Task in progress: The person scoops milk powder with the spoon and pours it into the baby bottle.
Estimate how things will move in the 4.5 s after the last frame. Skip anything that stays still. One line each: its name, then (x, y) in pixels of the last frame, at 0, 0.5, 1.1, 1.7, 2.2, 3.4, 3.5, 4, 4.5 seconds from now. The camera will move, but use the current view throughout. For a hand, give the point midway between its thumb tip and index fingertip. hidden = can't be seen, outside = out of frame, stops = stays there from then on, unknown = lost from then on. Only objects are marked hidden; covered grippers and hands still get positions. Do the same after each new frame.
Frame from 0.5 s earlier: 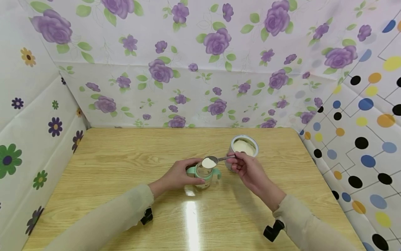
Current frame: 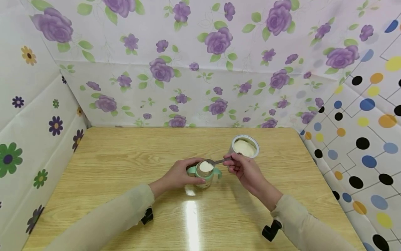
metal spoon: (218, 162) (217, 163) (215, 165) (215, 166) (215, 167) (217, 162) (218, 161) (233, 149) (255, 142)
right hand: (226, 154) (221, 154) (217, 159) (214, 162) (215, 163) (222, 154) (223, 154) (240, 144) (260, 138)

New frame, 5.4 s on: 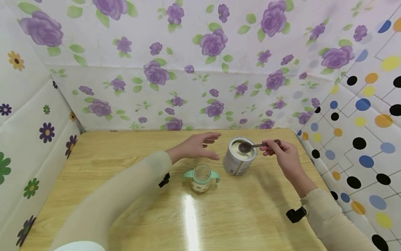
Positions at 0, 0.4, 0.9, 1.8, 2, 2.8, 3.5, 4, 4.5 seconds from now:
metal spoon: (258, 146) (260, 146) (259, 149) (252, 154) stops
left hand: (217, 145) (226, 146) (232, 147) stops
right hand: (261, 141) (263, 141) (260, 145) (253, 150) (256, 149) (260, 149) stops

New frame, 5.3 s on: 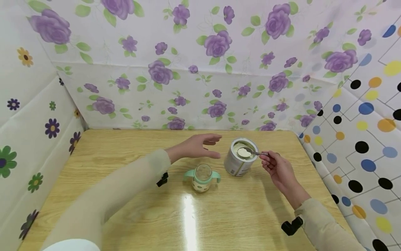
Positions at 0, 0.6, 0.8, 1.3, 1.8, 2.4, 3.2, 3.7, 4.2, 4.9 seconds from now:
metal spoon: (256, 153) (256, 153) (256, 153) (256, 153) (255, 151) (242, 148) (223, 159) (220, 163) (218, 164) (215, 166)
left hand: (218, 145) (202, 163) (201, 167) (203, 173) stops
right hand: (262, 151) (262, 151) (262, 151) (262, 151) (262, 149) (250, 144) (230, 153) (227, 157) (224, 158) (217, 160)

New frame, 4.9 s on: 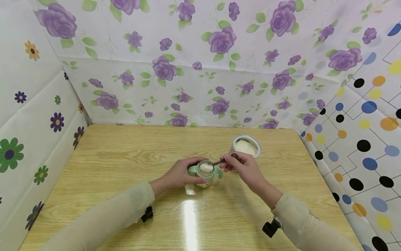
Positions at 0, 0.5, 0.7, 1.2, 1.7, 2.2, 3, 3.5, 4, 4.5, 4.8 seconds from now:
metal spoon: (218, 162) (217, 163) (216, 163) (216, 165) (216, 166) (218, 165) (219, 159) (237, 151) (258, 144) (258, 148) (258, 148)
right hand: (220, 157) (218, 157) (216, 158) (215, 159) (216, 160) (218, 161) (223, 152) (242, 145) (262, 139) (262, 144) (262, 145)

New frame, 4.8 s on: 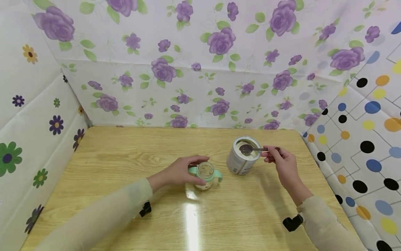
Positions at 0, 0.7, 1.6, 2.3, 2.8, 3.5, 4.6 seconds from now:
left hand: (205, 168) (222, 147) (235, 146) stops
right hand: (262, 146) (260, 147) (257, 146) (252, 144) (254, 150) (260, 151) (268, 151)

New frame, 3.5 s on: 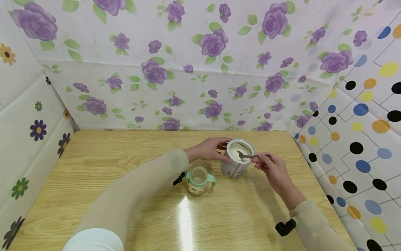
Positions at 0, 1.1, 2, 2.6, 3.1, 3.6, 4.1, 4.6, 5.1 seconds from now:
left hand: (230, 150) (230, 150) (230, 150) (230, 150) (223, 147) (206, 150) (198, 167) (198, 175) (198, 175)

